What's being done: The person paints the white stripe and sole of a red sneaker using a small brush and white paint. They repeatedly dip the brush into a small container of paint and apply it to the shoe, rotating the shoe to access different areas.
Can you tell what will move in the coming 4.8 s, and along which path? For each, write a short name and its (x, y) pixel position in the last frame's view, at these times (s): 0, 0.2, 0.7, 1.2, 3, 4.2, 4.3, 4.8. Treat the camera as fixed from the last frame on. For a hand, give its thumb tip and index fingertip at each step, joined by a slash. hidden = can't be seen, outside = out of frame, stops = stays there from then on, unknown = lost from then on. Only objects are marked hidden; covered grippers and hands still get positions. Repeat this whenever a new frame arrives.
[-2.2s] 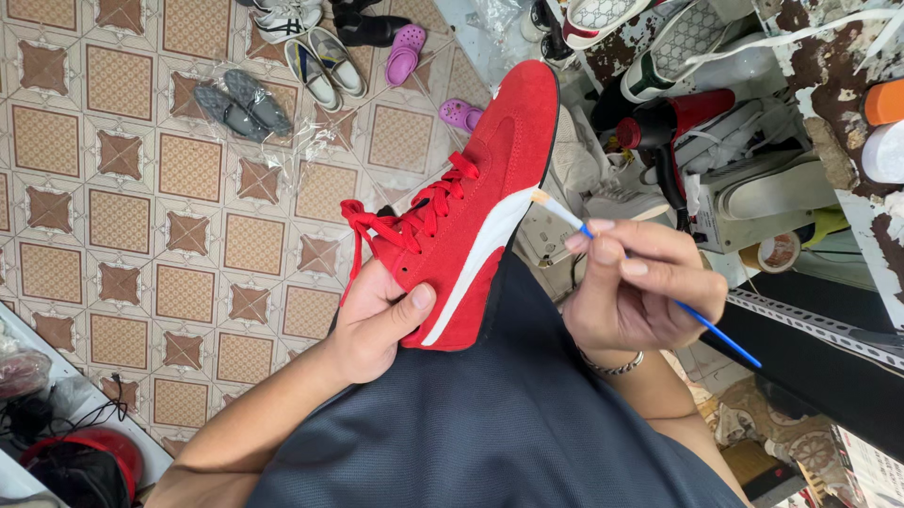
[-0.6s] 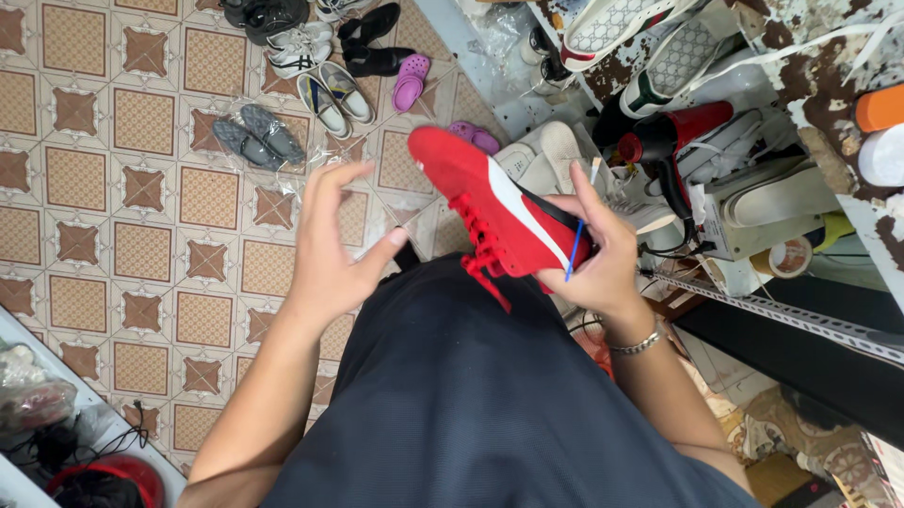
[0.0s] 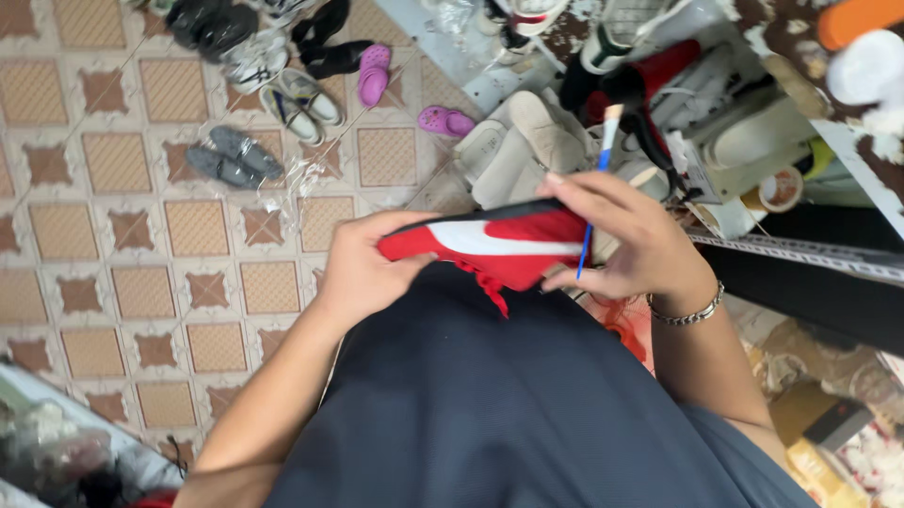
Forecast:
red sneaker with white stripe: (487, 244) (430, 207) (412, 196) (403, 198) (371, 194) (453, 174) (454, 184) (411, 237)
small blue-handled paintbrush: (597, 190) (762, 226) outside outside hidden (622, 299) (610, 325) (579, 356)
left hand: (433, 250)/(431, 217) (391, 241)/(392, 221) (398, 288)/(411, 218) (416, 317)/(416, 205) (362, 339)/(399, 199) (373, 275)/(337, 265) (370, 291)/(341, 297) (363, 357)/(353, 357)
right hand: (548, 284)/(550, 183) (738, 218)/(781, 155) outside outside unknown

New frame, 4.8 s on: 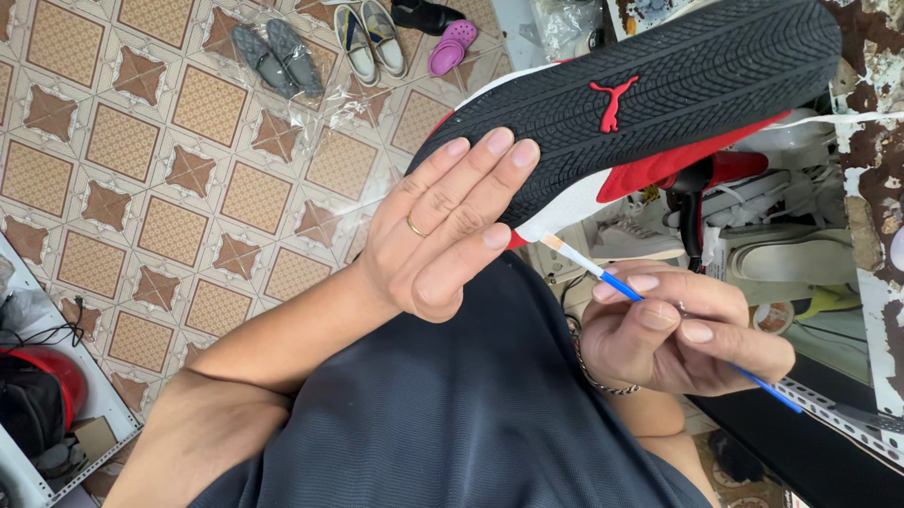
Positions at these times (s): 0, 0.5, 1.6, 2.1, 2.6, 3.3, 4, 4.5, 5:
red sneaker with white stripe: (621, 124) (606, 115) (603, 116) (604, 115) (602, 114) (598, 117) (598, 119) stops
small blue-handled paintbrush: (670, 322) (645, 325) (631, 335) (632, 334) (635, 339) (633, 335) (651, 328) (656, 327) (663, 331)
left hand: (481, 231)/(482, 222) (495, 230)/(495, 219) (493, 232)/(502, 219) (496, 231)/(501, 219) (498, 231)/(503, 220) (504, 230)/(513, 218) (504, 231)/(511, 223) stops
right hand: (665, 299)/(704, 318) (637, 297)/(681, 318) (613, 302)/(662, 330) (611, 307)/(659, 331) (617, 301)/(664, 330) (609, 291)/(663, 327) (631, 287)/(672, 319) (629, 283)/(679, 317) (652, 278)/(696, 314)

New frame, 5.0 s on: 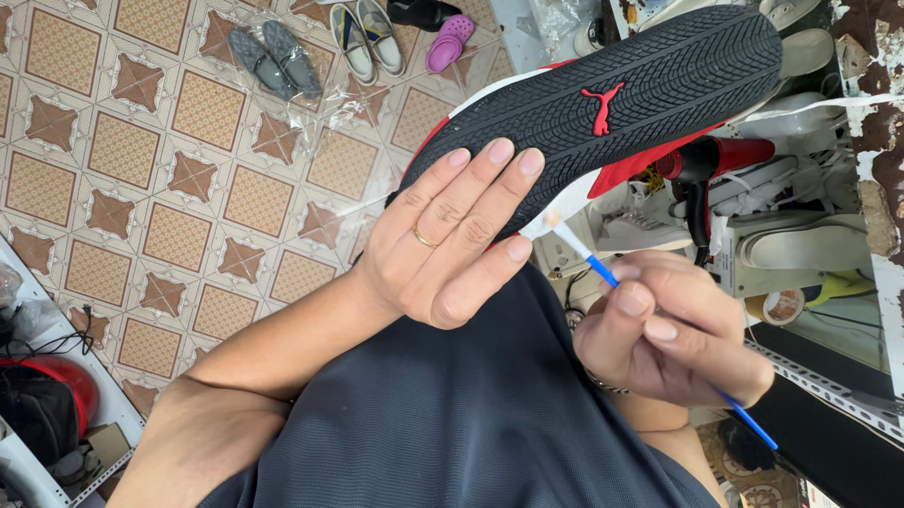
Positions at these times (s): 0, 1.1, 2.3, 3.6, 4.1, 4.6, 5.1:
red sneaker with white stripe: (593, 121) (592, 125) (587, 121) (462, 147) (512, 168) (503, 176) (601, 162)
small blue-handled paintbrush: (660, 330) (667, 314) (633, 335) outside outside outside (857, 389)
left hand: (499, 236)/(506, 228) (499, 237)/(506, 229) (491, 235)/(501, 221) (443, 263)/(465, 191) (490, 283)/(510, 188) (482, 260)/(485, 201) (464, 232)/(498, 173)
right hand: (648, 277)/(694, 313) (627, 279)/(681, 308) (594, 303)/(653, 328) outside outside outside (855, 368)/(868, 390)

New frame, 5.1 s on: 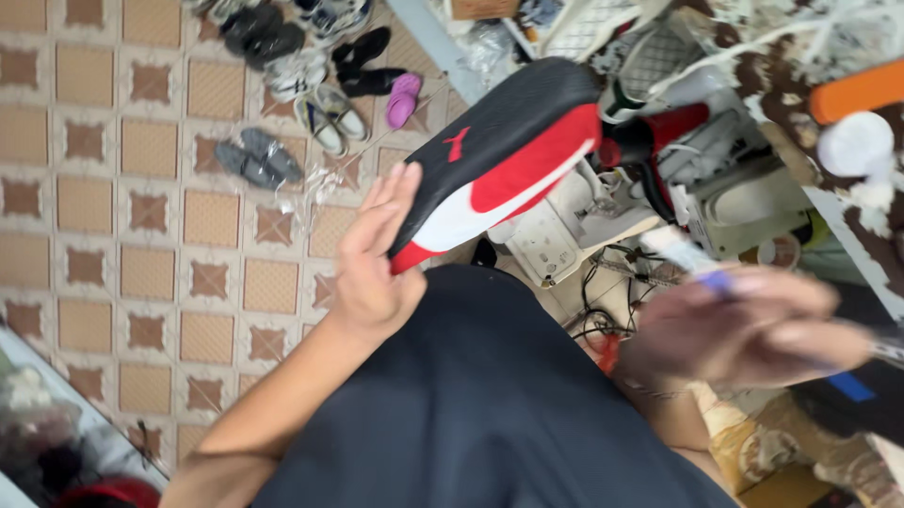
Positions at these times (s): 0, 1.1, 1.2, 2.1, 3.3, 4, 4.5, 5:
red sneaker with white stripe: (494, 162) (473, 154) (471, 158) (471, 160) (464, 155) (459, 156) (464, 155) (467, 155)
small blue-handled paintbrush: (763, 313) (557, 292) (563, 285) (580, 280) (568, 285) (550, 303) (556, 291) (549, 299)
left hand: (397, 252)/(399, 196) (402, 241)/(393, 232) (400, 243)/(394, 234) (410, 256)/(403, 247) (411, 255)/(407, 244) (407, 249)/(399, 242) (391, 235)/(391, 232) (389, 232)/(390, 229)
right hand: (756, 294)/(775, 312) (522, 277)/(565, 289) (526, 270)/(570, 284) (541, 260)/(589, 275) (529, 249)/(569, 273) (519, 267)/(562, 283) stops

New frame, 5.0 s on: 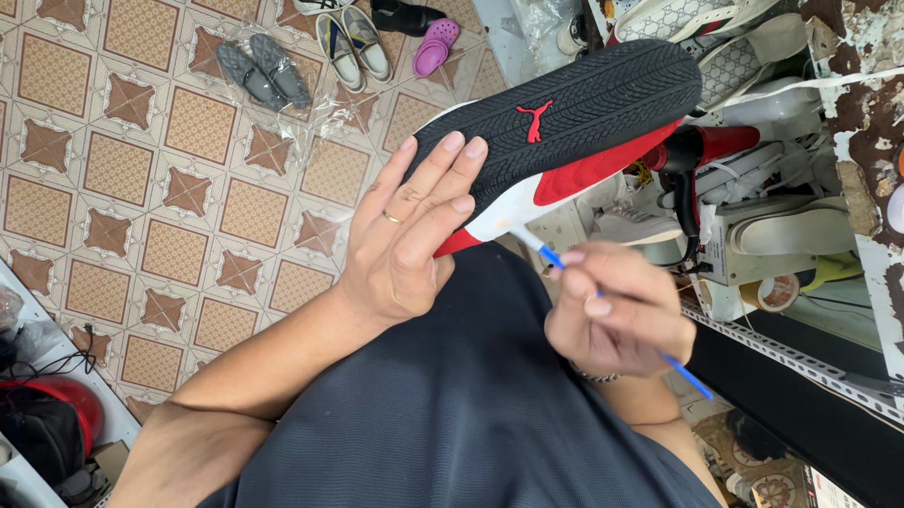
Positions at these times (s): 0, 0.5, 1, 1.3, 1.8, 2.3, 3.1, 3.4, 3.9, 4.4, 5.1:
small blue-handled paintbrush: (607, 309) (597, 310) (597, 308) (597, 312) (600, 310) (594, 309) (599, 305) (596, 306) (606, 300) (607, 290) (613, 289)
right hand: (572, 271)/(623, 298) (565, 281)/(607, 304) (566, 280)/(600, 304) (561, 285)/(599, 306) (562, 283)/(599, 306) (554, 285)/(590, 308) (550, 282)/(584, 302) (551, 280)/(586, 303) (565, 271)/(599, 293) (574, 262)/(608, 285) (576, 257)/(619, 276)

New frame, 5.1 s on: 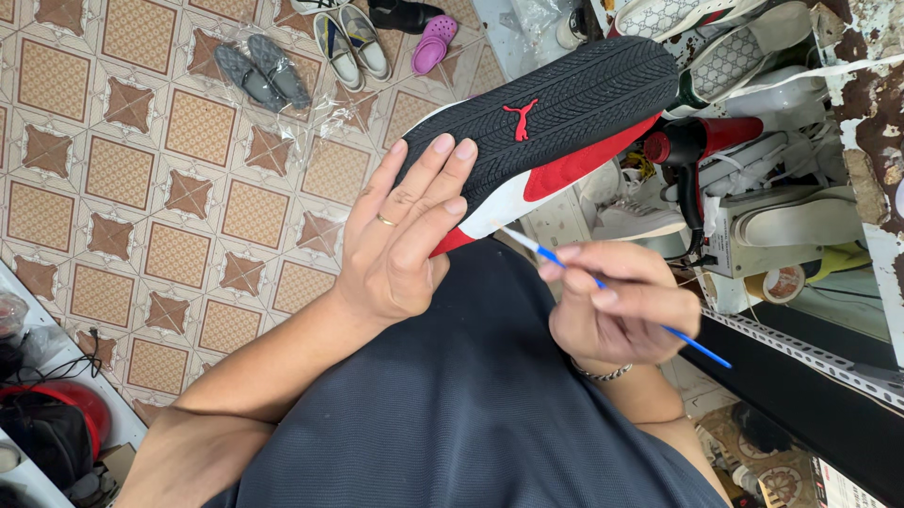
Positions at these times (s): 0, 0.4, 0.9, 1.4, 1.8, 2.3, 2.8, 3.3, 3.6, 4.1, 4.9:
red sneaker with white stripe: (535, 135) (534, 136) (531, 138) (529, 139) (505, 131) (456, 119) (502, 146) (521, 146) (529, 205) (423, 125) (447, 117)
small blue-handled paintbrush: (614, 294) (623, 290) (616, 279) (625, 272) (729, 263) (600, 231) (650, 61) (622, 102) (638, 137) outside outside
left hand: (436, 205)/(446, 205) (439, 211)/(448, 208) (441, 216)/(451, 212) (446, 218)/(452, 213) (408, 210)/(399, 159) (435, 196)/(415, 151) (469, 219)/(429, 160) (452, 196)/(484, 165) (470, 213)/(472, 195) (388, 119)/(405, 112) (415, 110)/(430, 97)
right hand: (576, 261)/(621, 281) (579, 252)/(625, 277) (575, 242)/(621, 270) (586, 231)/(630, 261) (735, 264)/(737, 269) (584, 215)/(585, 197) (501, 140)/(549, 109) (534, 213)/(545, 192) (576, 234)/(573, 210) outside outside

